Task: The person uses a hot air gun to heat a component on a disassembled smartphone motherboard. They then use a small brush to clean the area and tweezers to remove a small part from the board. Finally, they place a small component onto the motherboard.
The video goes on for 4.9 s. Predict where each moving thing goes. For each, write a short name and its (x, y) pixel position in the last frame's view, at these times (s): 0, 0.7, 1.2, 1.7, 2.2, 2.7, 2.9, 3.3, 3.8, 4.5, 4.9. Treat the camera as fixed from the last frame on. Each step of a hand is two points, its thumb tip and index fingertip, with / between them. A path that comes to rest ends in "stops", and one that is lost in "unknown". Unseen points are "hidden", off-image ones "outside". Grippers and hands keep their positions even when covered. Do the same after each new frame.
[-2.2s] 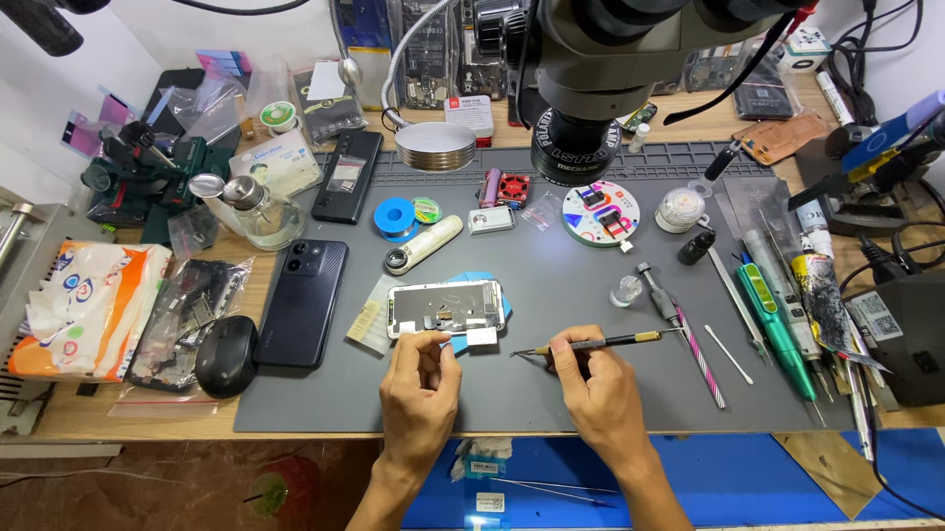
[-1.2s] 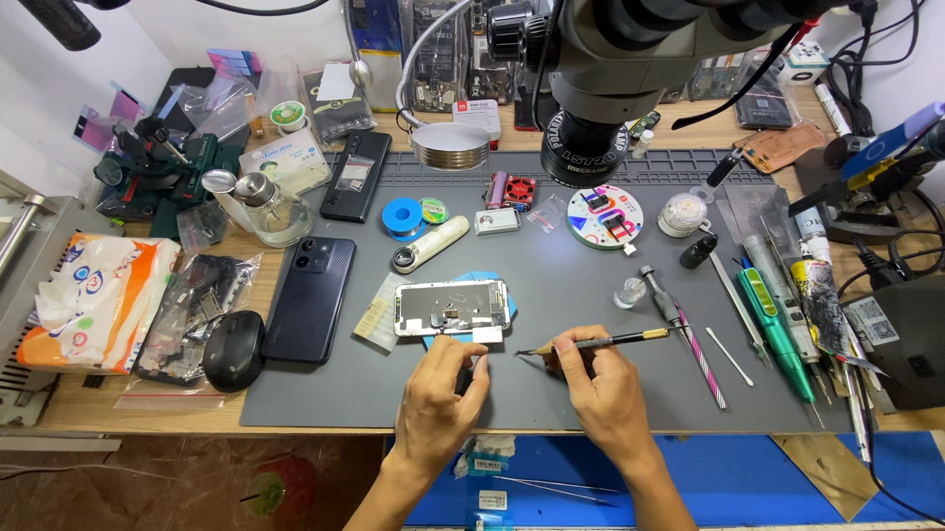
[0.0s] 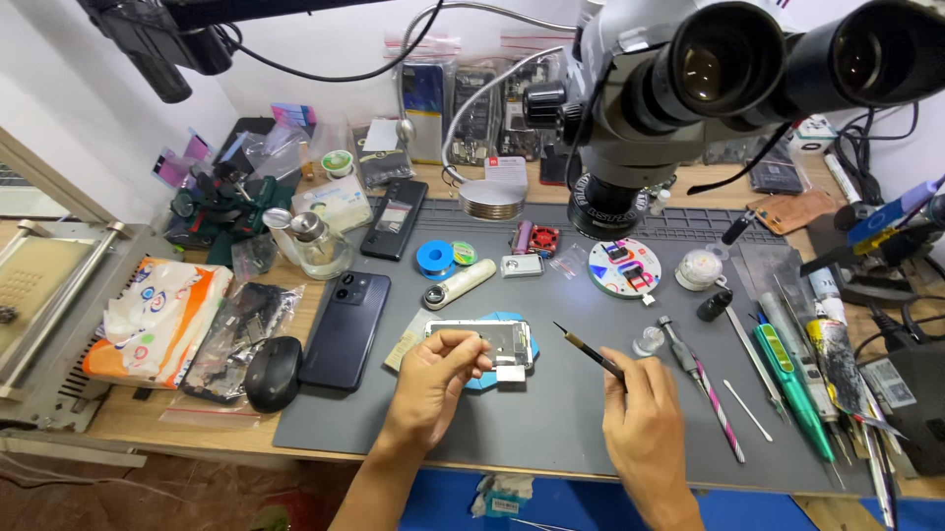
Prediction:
black and gold precision knife: (605, 363) (634, 356) stops
tiny phone component: (486, 341) (486, 237) (486, 241) (487, 250) (487, 257) (481, 257) (479, 257) (480, 260) stops
left hand: (480, 344)/(481, 342) (483, 242)/(485, 230) (482, 251)/(484, 236) (482, 259)/(485, 244) (483, 260)/(486, 251) (479, 261)/(484, 266) (474, 260)/(481, 270) (473, 262)/(480, 272) (479, 265)/(483, 261) (473, 260)/(478, 271) (479, 264)/(479, 279)
right hand: (613, 379)/(607, 353) (503, 272)/(507, 250) (491, 254)/(488, 238) (492, 257)/(492, 243) (491, 262)/(488, 250) (488, 269)/(486, 260) (486, 272)/(486, 257) (487, 271)/(485, 260) (484, 271)/(479, 271) stops

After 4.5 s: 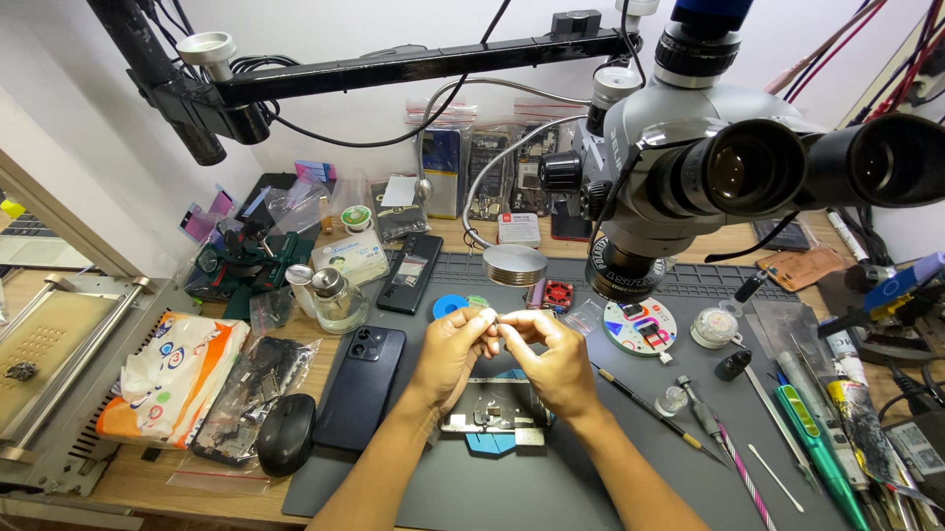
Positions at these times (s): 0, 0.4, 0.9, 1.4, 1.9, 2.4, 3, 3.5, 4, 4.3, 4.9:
left hand: (491, 314)/(496, 325) (497, 318)/(498, 333) (505, 319)/(509, 325) (490, 313)/(496, 309) (484, 313)/(491, 307) (503, 325)/(506, 315) (510, 334)/(517, 327) stops
right hand: (504, 331)/(501, 319) (508, 334)/(505, 326) (571, 335)/(566, 329) (608, 345)/(603, 344) (619, 360)/(622, 360) (621, 354)/(622, 353) (614, 359)/(613, 365) (612, 340)/(607, 342) (602, 334)/(599, 334) (606, 337)/(602, 342) (607, 345)/(603, 346)

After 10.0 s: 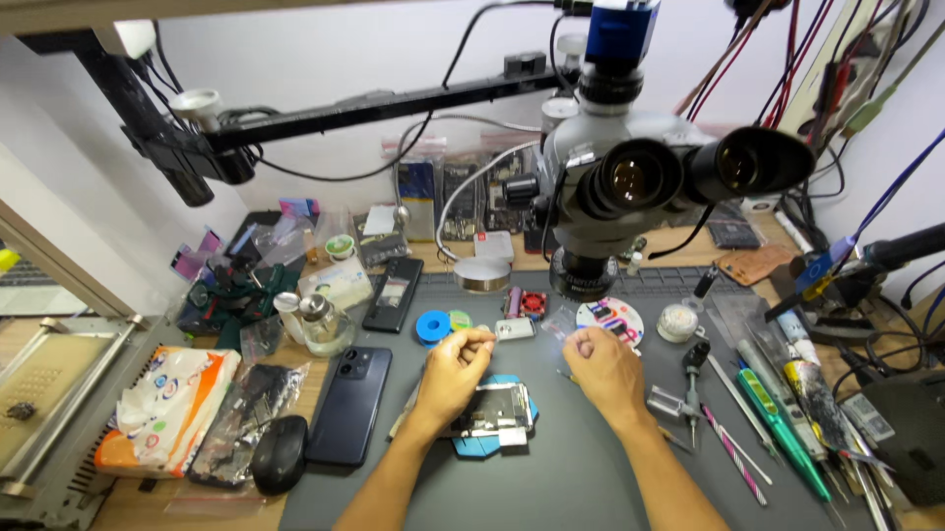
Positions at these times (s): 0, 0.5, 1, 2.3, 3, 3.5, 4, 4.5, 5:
phone screen assembly: (481, 410) (482, 409) (484, 420) (543, 337) (537, 340) (533, 346) stops
left hand: (486, 347)/(492, 339) (493, 446)/(492, 384) (492, 455)/(480, 401) (544, 368)/(530, 313) (545, 367)/(524, 316) (544, 369)/(516, 339) (544, 375)/(517, 344) stops
right hand: (571, 346)/(574, 352) (579, 361)/(563, 364) (584, 357)/(567, 355) (582, 348)/(582, 338) (572, 349)/(577, 335) (562, 362)/(576, 348) (562, 366)/(576, 354) stops

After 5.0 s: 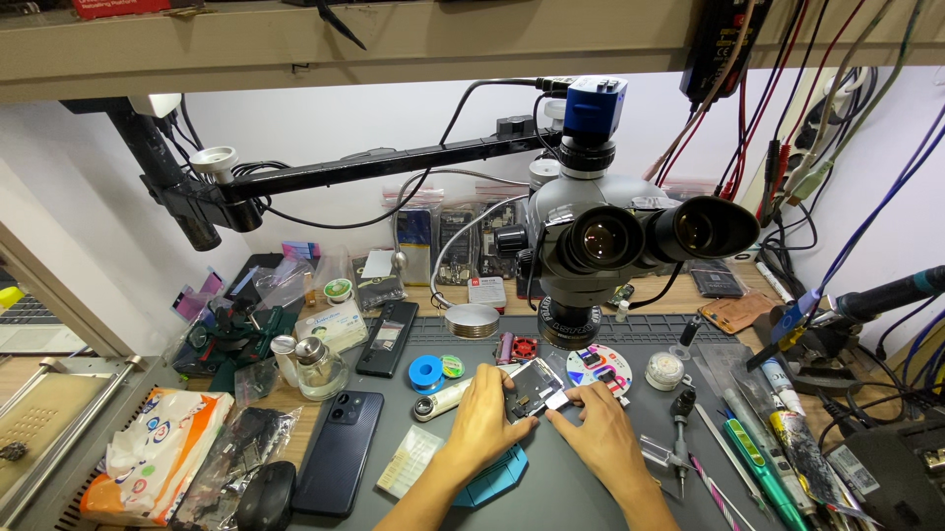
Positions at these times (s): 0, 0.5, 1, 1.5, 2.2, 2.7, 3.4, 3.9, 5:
black and gold precision knife: (605, 448) (605, 448) (605, 448) (605, 448) (605, 448) (607, 448) (595, 427) stops
right hand: (550, 414)/(565, 401) (549, 414)/(565, 390) (552, 412)/(555, 392) (553, 411)/(556, 394) (612, 472)/(619, 460) (628, 473)/(621, 457) (609, 449)/(599, 423) (611, 456)/(597, 426) (614, 456)/(601, 428)

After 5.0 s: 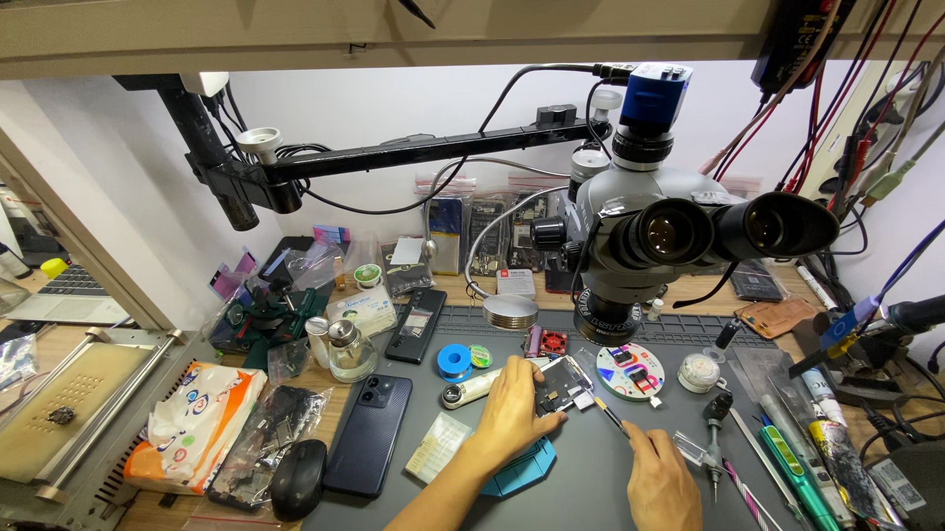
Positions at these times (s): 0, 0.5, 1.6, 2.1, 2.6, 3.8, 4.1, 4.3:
phone screen assembly: (552, 388) (553, 387) (493, 445) stops
black and gold precision knife: (619, 423) (619, 423) hidden (624, 447) (618, 435) (616, 436) (615, 442) (618, 444)
left hand: (563, 419)/(538, 383) (563, 418)/(538, 382) (495, 477)/(479, 447) (495, 473)/(483, 442) (496, 473)/(486, 442) (496, 473)/(494, 440) (496, 473)/(488, 439) (495, 471)/(486, 437)
right hand: (639, 452)/(627, 424) (638, 449)/(629, 425) (575, 462)/(557, 443) (552, 450)/(555, 449) (546, 448)/(555, 449) (544, 453)/(553, 457) (554, 443)/(561, 446) (564, 439)/(562, 434)

